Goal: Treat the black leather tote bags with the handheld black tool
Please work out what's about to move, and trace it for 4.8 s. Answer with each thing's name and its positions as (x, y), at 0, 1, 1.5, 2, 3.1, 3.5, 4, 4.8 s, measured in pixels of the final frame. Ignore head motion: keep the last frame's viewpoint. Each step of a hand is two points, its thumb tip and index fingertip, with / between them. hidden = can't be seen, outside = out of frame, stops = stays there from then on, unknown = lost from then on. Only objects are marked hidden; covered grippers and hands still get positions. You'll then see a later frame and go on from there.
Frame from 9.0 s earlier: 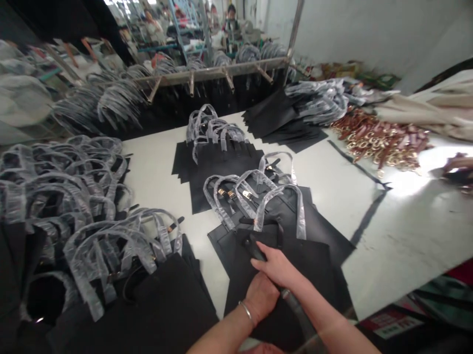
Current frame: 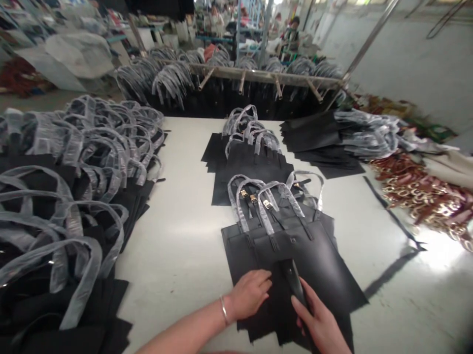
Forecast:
black handheld trimmer with hose: (295, 285) (269, 258) (272, 267) (275, 267) (284, 274) (283, 274) (277, 271) (280, 259)
left hand: (265, 292)/(270, 281) (274, 296)/(275, 289) (273, 300)/(275, 285) unknown
right hand: (293, 296)/(296, 280) (263, 259)/(266, 248) (267, 269)/(270, 255) (272, 268)/(273, 255) (284, 282)/(283, 265) (285, 282)/(282, 263) (276, 278)/(274, 261) (278, 265)/(281, 251)

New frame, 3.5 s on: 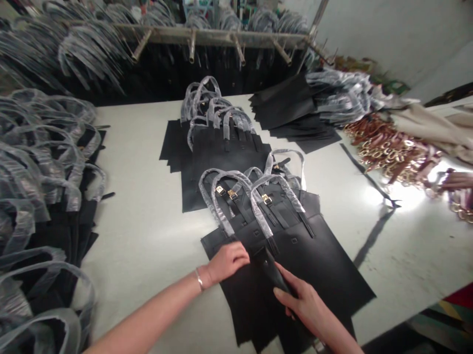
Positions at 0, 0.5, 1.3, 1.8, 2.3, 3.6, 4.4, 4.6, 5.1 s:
black handheld trimmer with hose: (275, 278) (268, 277) (269, 263) (258, 269) (337, 281) (310, 265) (341, 287) (329, 301) (313, 296)
black leather tote bag: (316, 274) (316, 274) (316, 274) (316, 274) (300, 298) (298, 301) (299, 297) (291, 295) (325, 309)
left hand: (251, 258)/(250, 260) (257, 295)/(265, 289) (258, 299)/(265, 294) (257, 303)/(260, 301) (294, 307)/(303, 289) (288, 303)/(296, 293) (274, 221)/(284, 219) (277, 213)/(275, 216) (279, 255)/(272, 263)
right hand: (278, 290)/(273, 264) (268, 289)/(263, 264) (267, 273)/(270, 251) (261, 281)/(261, 256) (331, 274)/(325, 259) (312, 271)/(307, 252) (341, 307)/(338, 274) (332, 320)/(328, 284) (321, 318)/(307, 280)

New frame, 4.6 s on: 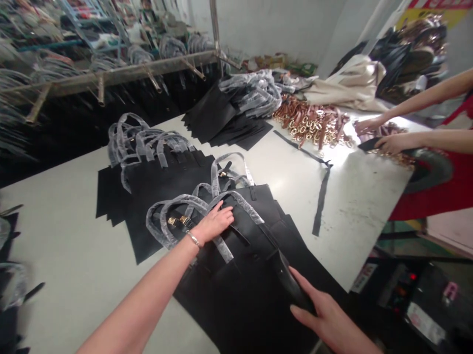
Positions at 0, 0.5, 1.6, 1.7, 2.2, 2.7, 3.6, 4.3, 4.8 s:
black handheld trimmer with hose: (291, 285) (273, 291) (299, 296) (299, 300) (288, 302) (290, 309) hidden (379, 303) (385, 332)
black leather tote bag: (255, 300) (275, 307) (304, 337) (306, 339) (303, 329) (307, 335) (277, 302) (285, 292) (295, 305)
left hand: (230, 221)/(230, 225) (233, 265)/(235, 275) (263, 290)/(261, 284) (265, 292)/(261, 284) (266, 297)/(259, 278) (266, 298)/(265, 281) (300, 298)/(310, 278) (310, 278)/(313, 276) (340, 295)/(328, 281)
right hand: (294, 304)/(290, 268) (278, 311)/(268, 275) (304, 317)/(290, 275) (307, 325)/(291, 281) (293, 328)/(279, 283) (294, 328)/(278, 283) unknown

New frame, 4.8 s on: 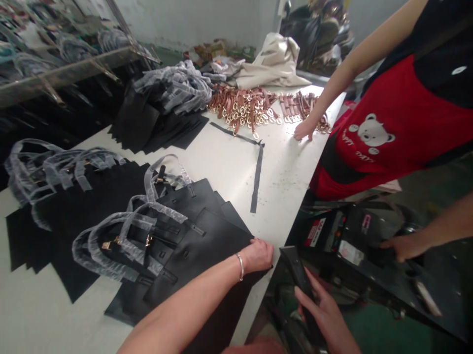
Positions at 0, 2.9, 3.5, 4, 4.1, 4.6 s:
black handheld trimmer with hose: (299, 275) (294, 241) (237, 238) (220, 261) (218, 261) (204, 271)
black leather tote bag: (207, 285) (218, 286) (221, 274) (217, 279) (218, 278) (224, 277)
left hand: (272, 258)/(266, 249) (158, 251)/(159, 249) (224, 279)/(224, 260) (226, 284)/(226, 266) (227, 284)/(227, 268) (231, 291)/(233, 285)
right hand: (296, 286)/(301, 268) (284, 260)/(290, 238) (231, 244)/(236, 231) (215, 270)/(223, 250) (211, 270)/(219, 250) (201, 283)/(204, 259)

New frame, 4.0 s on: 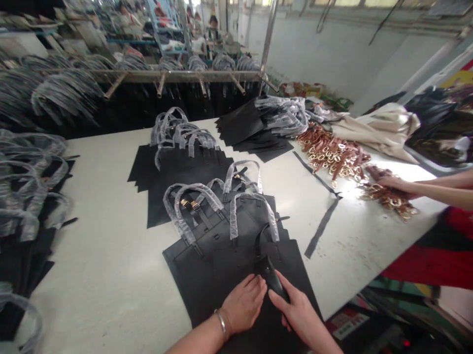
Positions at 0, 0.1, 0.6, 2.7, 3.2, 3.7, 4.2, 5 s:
black handheld trimmer with hose: (273, 280) (270, 279) (257, 278) (308, 294) (316, 273) (336, 289) (378, 314) (311, 290)
black leather tote bag: (262, 294) (261, 294) (262, 296) (136, 288) (164, 254) stops
black leather tote bag: (198, 280) (198, 280) (198, 280) (198, 280) (239, 274) (244, 271) (250, 248) (250, 271)
left hand: (263, 304)/(269, 287) (263, 305)/(268, 290) (261, 314)/(264, 310) (158, 265)/(155, 252) (278, 261)/(287, 256) (288, 255)/(286, 258) (277, 245)/(274, 243) (272, 251)/(277, 244)
right hand: (272, 286)/(274, 270) (267, 283)/(270, 268) (256, 288)/(256, 266) (305, 294)/(303, 282) (314, 274)/(313, 264) (334, 295)/(333, 283) (383, 317)/(378, 311) (313, 297)/(305, 281)

